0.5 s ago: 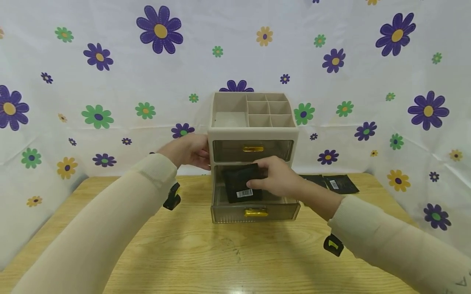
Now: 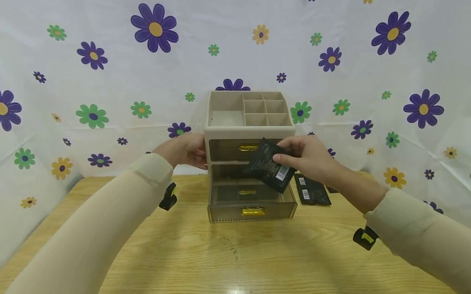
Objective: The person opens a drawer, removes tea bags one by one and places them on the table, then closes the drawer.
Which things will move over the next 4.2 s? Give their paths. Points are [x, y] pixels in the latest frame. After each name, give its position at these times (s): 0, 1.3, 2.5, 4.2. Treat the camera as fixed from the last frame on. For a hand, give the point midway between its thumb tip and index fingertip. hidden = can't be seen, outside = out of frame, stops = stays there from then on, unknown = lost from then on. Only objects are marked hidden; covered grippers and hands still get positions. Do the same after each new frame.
black tea bag packet: [270, 165] [349, 168] [344, 196] [343, 196]
right hand: [265, 155] [339, 164] [342, 195] [331, 177]

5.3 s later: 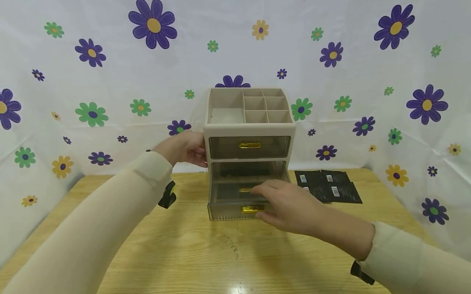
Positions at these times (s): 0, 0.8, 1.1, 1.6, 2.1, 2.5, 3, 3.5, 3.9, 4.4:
translucent drawer with gold handle: [250, 200] [250, 200] [251, 200] [250, 190] [250, 187] [249, 181] stops
right hand: [246, 202] [236, 204] [237, 199] [234, 194] [234, 192] [235, 184] [237, 181] [236, 176] stops

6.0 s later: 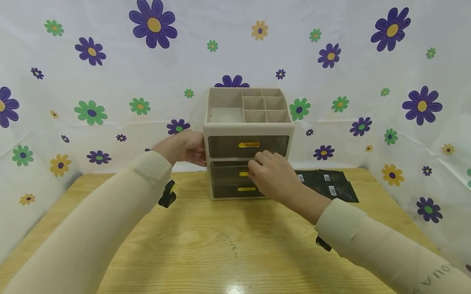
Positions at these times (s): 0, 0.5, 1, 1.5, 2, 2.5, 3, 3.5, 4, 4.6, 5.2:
black tea bag packet: hidden hidden hidden hidden hidden hidden [259, 194] [259, 194] [259, 194] [259, 194] [259, 206]
translucent drawer with gold handle: [247, 190] [247, 190] [247, 190] [247, 188] [247, 189] [247, 192] [247, 200] [249, 210] [249, 214] stops
left hand: [208, 146] [206, 147] [203, 162] [208, 168] stops
right hand: [243, 171] [244, 170] [244, 187] [242, 184] [241, 185] [241, 191] [243, 201] [246, 212] [247, 218] [251, 186] [248, 200]

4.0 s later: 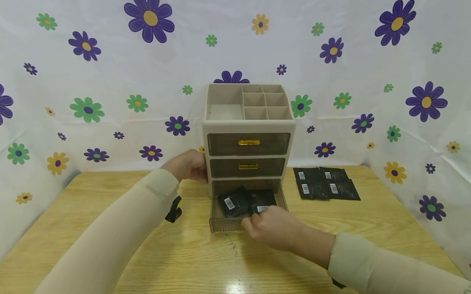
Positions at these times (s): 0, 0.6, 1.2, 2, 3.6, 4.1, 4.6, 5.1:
black tea bag packet: [263, 200] [263, 200] [260, 207] [272, 187] [320, 207] [317, 208] stops
right hand: [247, 218] [251, 184] [248, 199] [258, 185] [309, 191] [311, 190] [281, 184] [242, 199]

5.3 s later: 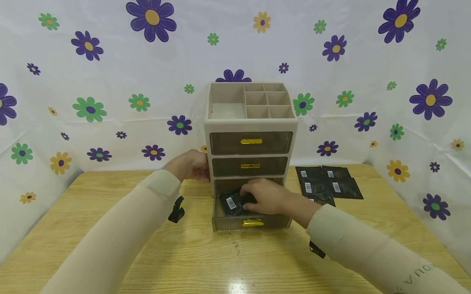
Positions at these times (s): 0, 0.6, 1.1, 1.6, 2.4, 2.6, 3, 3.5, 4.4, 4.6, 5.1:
black tea bag packet: [236, 202] [238, 204] [252, 199] [287, 190] [349, 198] [353, 202] [356, 205] [354, 210] stops
right hand: [234, 198] [228, 202] [241, 190] [278, 171] [336, 180] [339, 185] [339, 188] [333, 184] [269, 201] [254, 210] [243, 217]

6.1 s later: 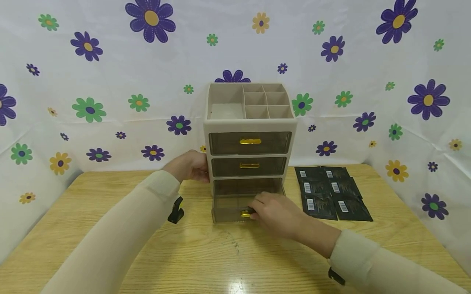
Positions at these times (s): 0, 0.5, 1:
translucent drawer with gold handle: [249, 205] [249, 192] hidden
right hand: [241, 207] [238, 189] unknown

